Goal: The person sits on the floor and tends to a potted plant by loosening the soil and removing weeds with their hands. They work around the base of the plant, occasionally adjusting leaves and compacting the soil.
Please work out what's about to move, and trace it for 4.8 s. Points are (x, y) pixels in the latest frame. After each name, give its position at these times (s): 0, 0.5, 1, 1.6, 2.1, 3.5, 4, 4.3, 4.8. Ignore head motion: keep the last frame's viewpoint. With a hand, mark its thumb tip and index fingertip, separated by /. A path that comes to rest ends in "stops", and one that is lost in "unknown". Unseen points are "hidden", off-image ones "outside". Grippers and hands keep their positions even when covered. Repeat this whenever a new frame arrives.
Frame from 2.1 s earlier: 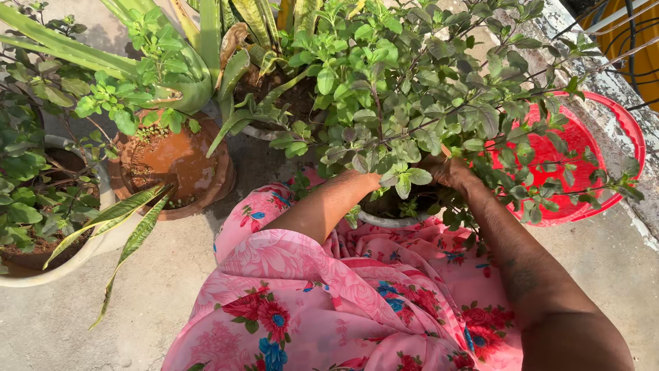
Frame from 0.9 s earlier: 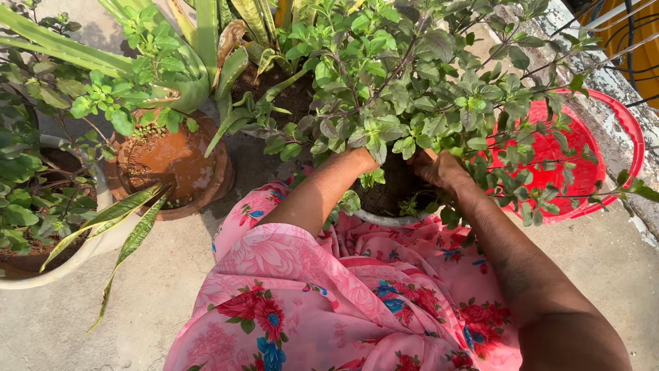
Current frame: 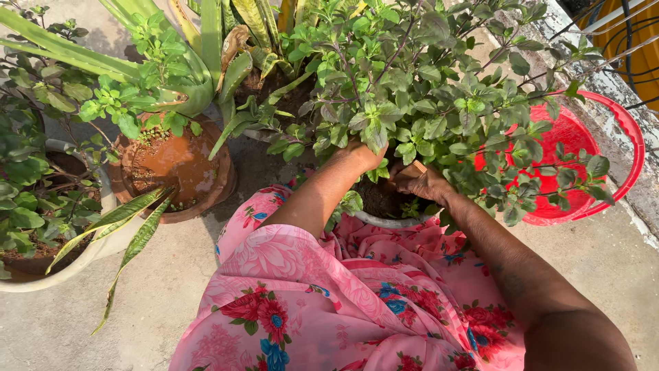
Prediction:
small wooden digging stick: (418, 167) (432, 160) (435, 162) (418, 162) (394, 176) hidden hidden hidden hidden
right hand: (396, 183)/(396, 177) (412, 176)/(404, 164) (413, 176)/(411, 167) (398, 184)/(394, 173) (420, 178)/(412, 170) (421, 159)/(425, 147) (414, 164)/(423, 156) (418, 165)/(419, 155) (424, 180)/(421, 171)

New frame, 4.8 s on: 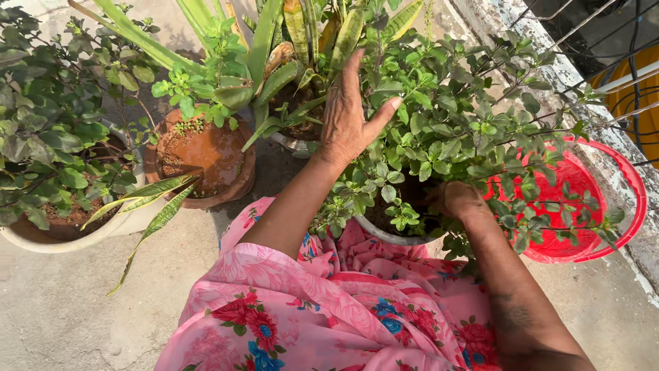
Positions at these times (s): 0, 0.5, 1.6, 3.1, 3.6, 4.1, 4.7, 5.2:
left hand: (396, 101)/(355, 46) (391, 107)/(338, 56) (362, 157)/(369, 146) (378, 165)/(365, 154) (347, 163)/(343, 153) (343, 165)/(343, 160) (331, 166)/(336, 158) (323, 155)/(336, 152)
right hand: (433, 204)/(431, 196) (431, 177)/(433, 159) (432, 195)/(428, 184) (432, 178)/(432, 173) (420, 181)/(418, 181) (411, 187)/(408, 183) (402, 172)/(398, 166) (417, 181)/(411, 180)

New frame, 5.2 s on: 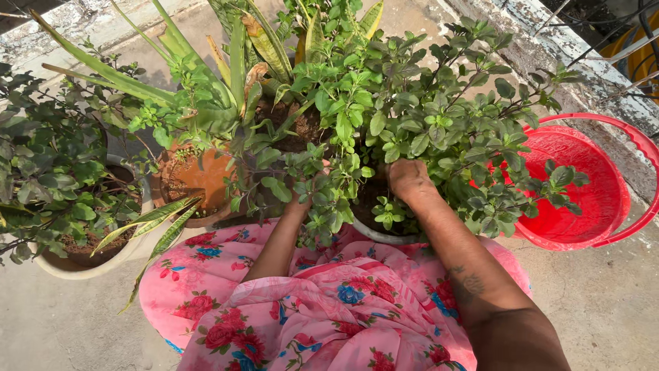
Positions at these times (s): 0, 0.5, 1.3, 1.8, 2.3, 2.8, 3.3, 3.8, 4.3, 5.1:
left hand: (304, 164)/(318, 159) (321, 171)/(319, 161) (325, 171)/(327, 163) (322, 174)/(329, 166) (333, 175)/(332, 167) (342, 170)/(338, 163) (369, 176)/(361, 162) (412, 199)/(411, 193) (382, 149)/(394, 137) (347, 178)/(369, 159)
right hand: (399, 177)/(395, 176) (387, 174)/(376, 176) (389, 178)/(381, 177) (396, 168)/(400, 165) (413, 175)/(410, 173) (435, 178)/(436, 177) (424, 183)/(418, 183) (440, 183)/(444, 179) (438, 177)/(441, 173) (430, 178)/(431, 172)

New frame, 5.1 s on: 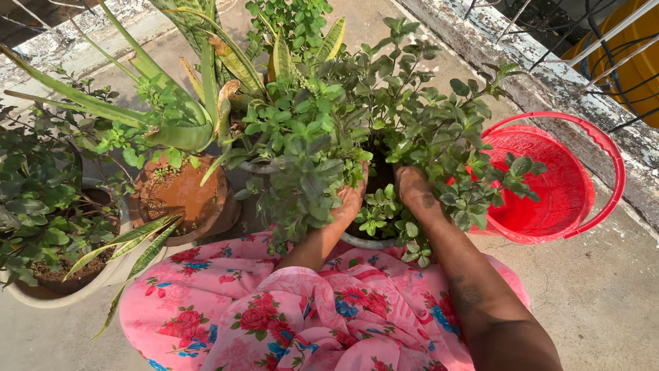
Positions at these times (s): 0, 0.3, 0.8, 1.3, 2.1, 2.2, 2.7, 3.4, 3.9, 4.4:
left hand: (325, 187)/(344, 167) (321, 185)/(337, 164) (356, 176)/(361, 150) (347, 174)/(355, 154) (328, 168)/(335, 154) (335, 166)/(337, 159) (355, 167)/(357, 153) (325, 169)/(325, 155) (323, 176)/(324, 162) (327, 174)/(327, 161)
right hand: (407, 181)/(408, 175) (415, 184)/(415, 182) (403, 197)/(402, 198) (400, 194)/(397, 192) (401, 181)/(393, 175) (400, 189)/(395, 186) (396, 185)/(396, 185) (403, 189)/(399, 185) (382, 181)/(379, 182) (390, 191)/(388, 191)

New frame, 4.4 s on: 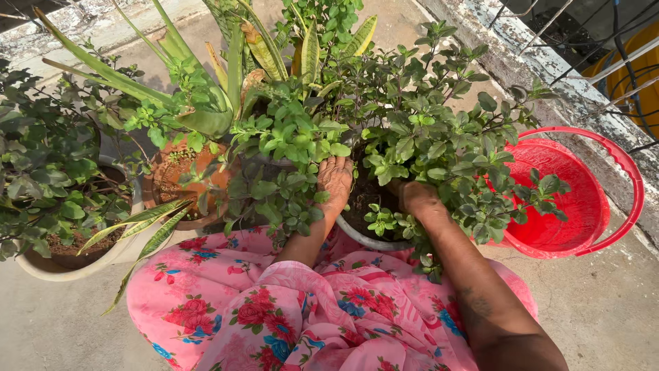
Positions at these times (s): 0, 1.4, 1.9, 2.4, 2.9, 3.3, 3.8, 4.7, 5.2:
small wooden digging stick: hidden hidden hidden hidden hidden hidden (407, 167) (410, 175) (419, 180)
left hand: (345, 170)/(346, 156) (371, 181)/(364, 162) (368, 175)/(363, 158) (368, 186)/(362, 166) (377, 204)/(375, 182) (382, 198)/(385, 172) (395, 191)/(398, 160) (386, 208)/(383, 186) (376, 176)/(375, 169)
right hand: (404, 192)/(402, 192) (418, 211)/(417, 204) (426, 207)/(424, 205) (422, 204)/(415, 199) (416, 205)/(416, 199) (422, 189)/(420, 192) (405, 177)/(403, 169) (403, 187)/(413, 186) (423, 187)/(414, 182)

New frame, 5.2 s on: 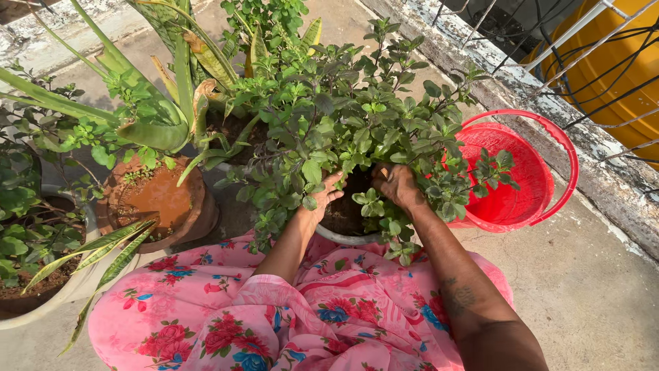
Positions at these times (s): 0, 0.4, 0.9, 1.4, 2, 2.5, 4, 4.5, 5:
small wooden digging stick: (382, 172) (372, 182) (376, 174) (366, 190) (364, 186) (372, 183) (369, 189) (365, 199) (387, 176)
left hand: (339, 173)/(339, 166) (340, 168)/(339, 162) (338, 167)/(338, 161) (340, 170)/(339, 165) (338, 168)/(330, 157) (338, 170)/(333, 160) (335, 175)/(323, 162) (327, 172)/(315, 162) (336, 172)/(326, 160)
right hand: (387, 178)/(378, 175) (367, 194)/(365, 188) (375, 185)/(367, 176) (365, 195)/(361, 187) (363, 191)/(356, 190) (367, 194)/(361, 184) (367, 201)/(359, 190) (363, 209)/(352, 198) (385, 183)/(381, 172)

